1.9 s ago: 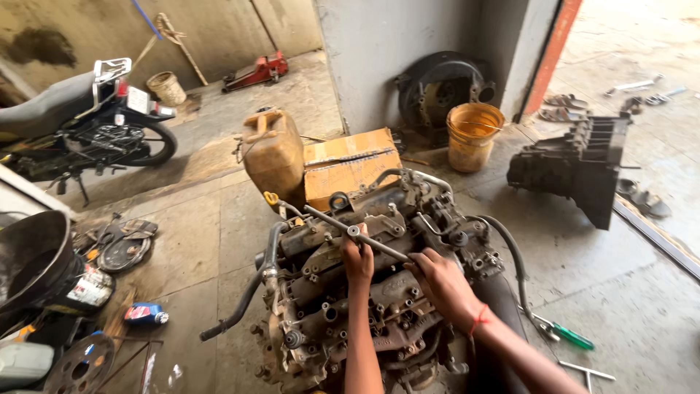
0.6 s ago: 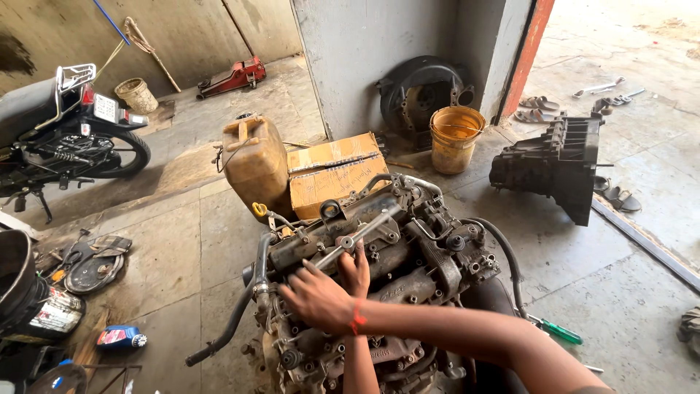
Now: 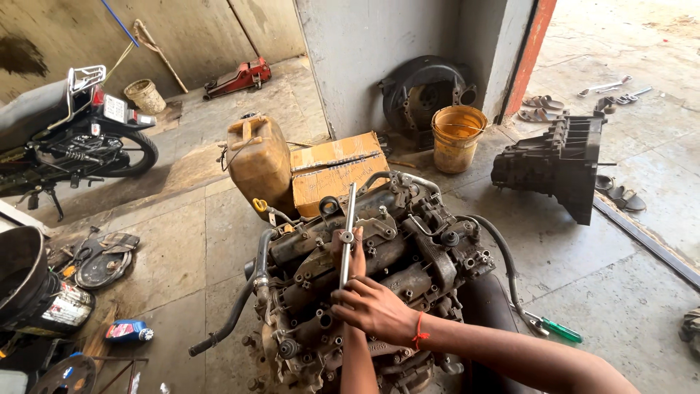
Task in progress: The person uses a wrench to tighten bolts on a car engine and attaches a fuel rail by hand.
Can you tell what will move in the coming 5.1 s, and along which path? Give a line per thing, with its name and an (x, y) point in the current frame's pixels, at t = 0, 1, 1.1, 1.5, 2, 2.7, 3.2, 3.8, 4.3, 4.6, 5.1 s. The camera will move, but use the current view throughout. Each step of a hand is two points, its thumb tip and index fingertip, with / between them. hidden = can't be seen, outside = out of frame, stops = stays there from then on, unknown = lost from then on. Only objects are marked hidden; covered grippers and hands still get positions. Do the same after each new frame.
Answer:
steel sliding T-handle socket wrench: (347, 236) (343, 237) (345, 236) (344, 235) (345, 238) (349, 237) (344, 239) (342, 238) (346, 243) (343, 251) (343, 245)
left hand: (359, 231)/(353, 238) (351, 240)/(348, 234) (354, 243)/(347, 236) (354, 247)/(350, 238) (357, 249)/(354, 237) (334, 262)/(323, 258) (356, 244)/(353, 241) (350, 249)/(354, 235) (343, 261)/(341, 248) (352, 263)/(338, 248) (353, 258)/(343, 246)
right hand: (355, 318)/(336, 305) (361, 311)/(366, 303) (381, 296)/(380, 288) (412, 244)/(412, 245) (348, 192)/(364, 207) (310, 287)/(310, 272) (373, 321)/(365, 310) (371, 209)/(376, 214) (297, 278)/(301, 274) (344, 258)/(322, 258) (332, 260)/(325, 258)

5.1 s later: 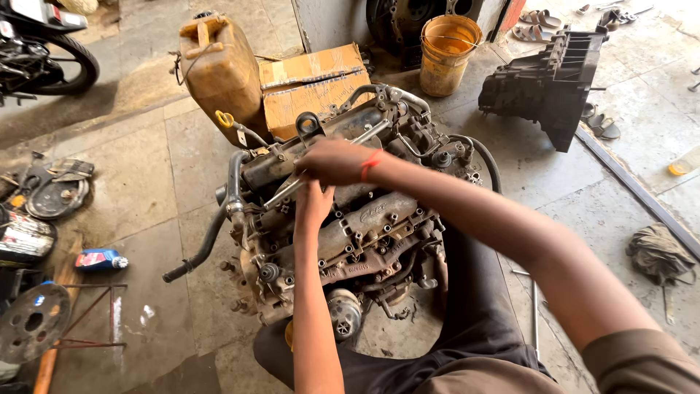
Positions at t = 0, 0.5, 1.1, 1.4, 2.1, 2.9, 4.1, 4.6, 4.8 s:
steel sliding T-handle socket wrench: (325, 165) (332, 157) (329, 151) (328, 153) (333, 150) (324, 161) (327, 158) stops
left hand: (335, 180)/(325, 166) (327, 176)/(317, 167) (339, 166)/(332, 158) (339, 165)/(340, 157) (342, 177)/(332, 157) (337, 173)/(338, 165) (341, 169)/(342, 161) (334, 179)/(333, 165) (341, 169)/(335, 155)
right hand: (313, 180)/(305, 178) (275, 254)/(280, 222) (381, 191)/(381, 182) (335, 117)/(348, 121) (317, 251)/(324, 226) (303, 125)/(300, 123) (319, 118)/(316, 122) (310, 255)/(309, 238) (376, 233)/(366, 226)

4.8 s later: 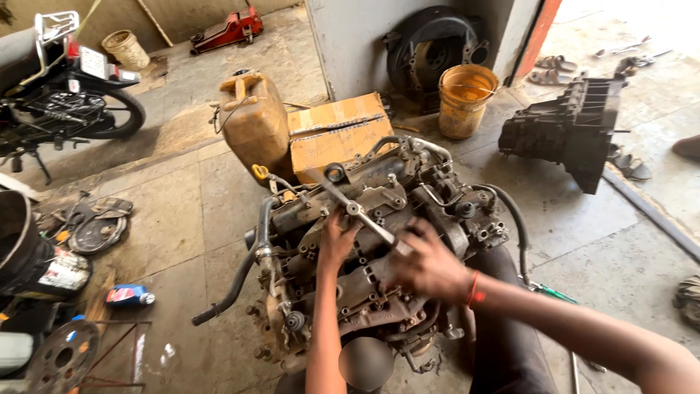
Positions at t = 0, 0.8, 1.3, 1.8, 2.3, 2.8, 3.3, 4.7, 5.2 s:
steel sliding T-handle socket wrench: (353, 208) (353, 202) (346, 208) (358, 204) (350, 211) (344, 217) (341, 217) (472, 247) (489, 318)
left hand: (362, 219)/(357, 205) (358, 228)/(357, 219) (365, 218)/(361, 213) (361, 223)/(356, 210) (367, 219)/(368, 213) (356, 227)/(346, 214) (355, 230)/(351, 222) (361, 229)/(358, 217) (362, 230)/(363, 222)
right hand: (398, 286)/(387, 279) (348, 266)/(335, 259) (383, 194)/(389, 178) (334, 271)/(336, 262) (383, 206)/(378, 169) (363, 223)/(346, 202) (347, 228)/(347, 212) (471, 257)/(460, 246) (486, 322)/(483, 328)

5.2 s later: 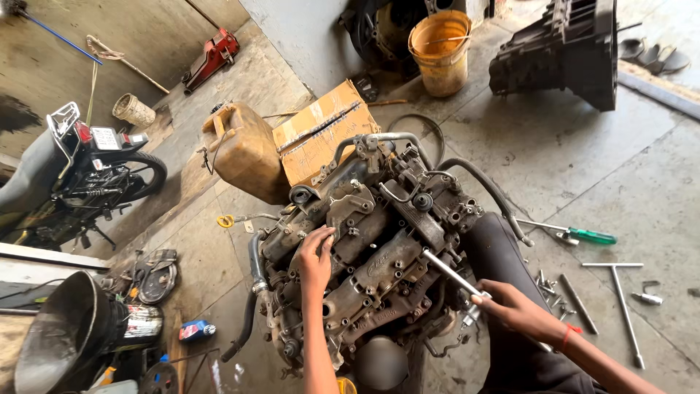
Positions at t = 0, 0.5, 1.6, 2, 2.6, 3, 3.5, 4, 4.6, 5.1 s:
steel sliding T-handle socket wrench: (479, 293) (413, 264) (465, 270) (467, 268) (465, 270) (476, 282) (533, 295) (604, 278) (577, 283) (575, 291)
small steel bolt: (331, 232) (326, 232) (327, 233) (328, 234) (321, 235) (411, 280) (513, 312) (577, 278) hidden hidden
left hand: (331, 239)/(330, 230) (326, 239)/(327, 228) (330, 238)/(326, 231) (331, 238)/(327, 228) (322, 234)/(322, 230) (413, 284)/(408, 275) (515, 317)/(511, 304) (539, 307)/(531, 285) unknown
right hand: (474, 300)/(478, 304) (409, 271)/(408, 276) (453, 276)/(457, 280) (459, 271)/(456, 263) (455, 275)/(455, 278) (470, 289)/(467, 259) (519, 317)/(517, 305) (577, 275)/(580, 269) (558, 281)/(560, 277) (564, 290)/(563, 284)

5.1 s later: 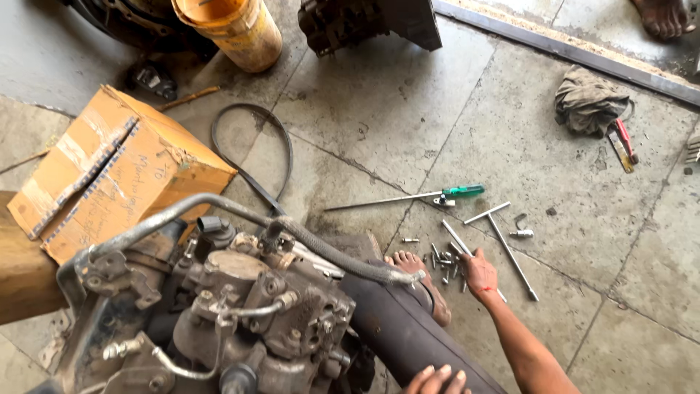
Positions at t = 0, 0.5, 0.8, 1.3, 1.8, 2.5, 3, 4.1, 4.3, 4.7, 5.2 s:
steel sliding T-handle socket wrench: (472, 259) (526, 260) (322, 306) (190, 287) (89, 374) (133, 353) (152, 333) (234, 384) (233, 384) (221, 350) (182, 293)
left hand: (465, 390)/(461, 381) (491, 374)/(486, 362) (509, 378)/(508, 369) (479, 350)/(474, 337) (427, 376)/(424, 362) (106, 393)/(104, 368) (141, 368)/(124, 333) (125, 373)/(128, 344) (113, 383)/(123, 347) (129, 377)/(112, 352) (146, 359)/(127, 356)
right hand: (463, 263)/(460, 255) (513, 271)/(514, 260) (342, 337)/(319, 288) (195, 300)/(161, 279) (96, 393)/(56, 370) outside/(111, 377) (161, 341)/(151, 332) outside outside (287, 370)/(273, 343) (224, 249)/(207, 240)

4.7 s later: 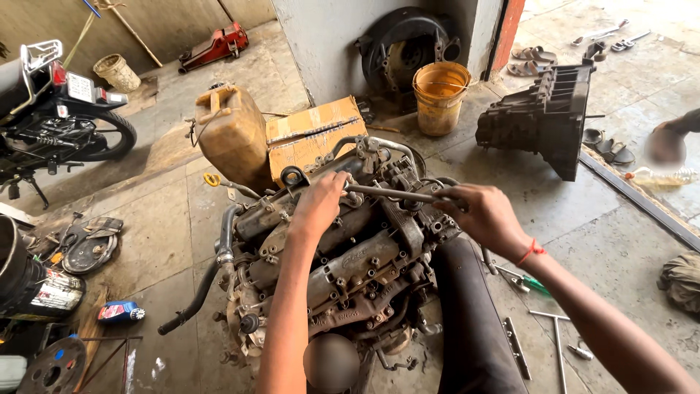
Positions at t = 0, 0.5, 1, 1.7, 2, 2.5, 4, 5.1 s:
steel sliding T-handle socket wrench: (400, 195) (393, 167) (390, 167) (390, 175) (391, 175) (395, 175) (393, 166) (379, 169)
left hand: (340, 192)/(344, 176) (346, 192)/(340, 186) (350, 192)/(343, 187) (350, 199)/(346, 190) (352, 204)/(349, 195) (348, 204)/(346, 193) (375, 171)/(358, 183) (350, 168)/(351, 182)
right hand: (438, 206)/(436, 195) (431, 153)/(425, 147) (422, 163)/(418, 154) (418, 171)/(413, 160) (417, 172)/(414, 163) (430, 171)/(429, 162) (418, 140)/(425, 143) (410, 146)/(419, 141)

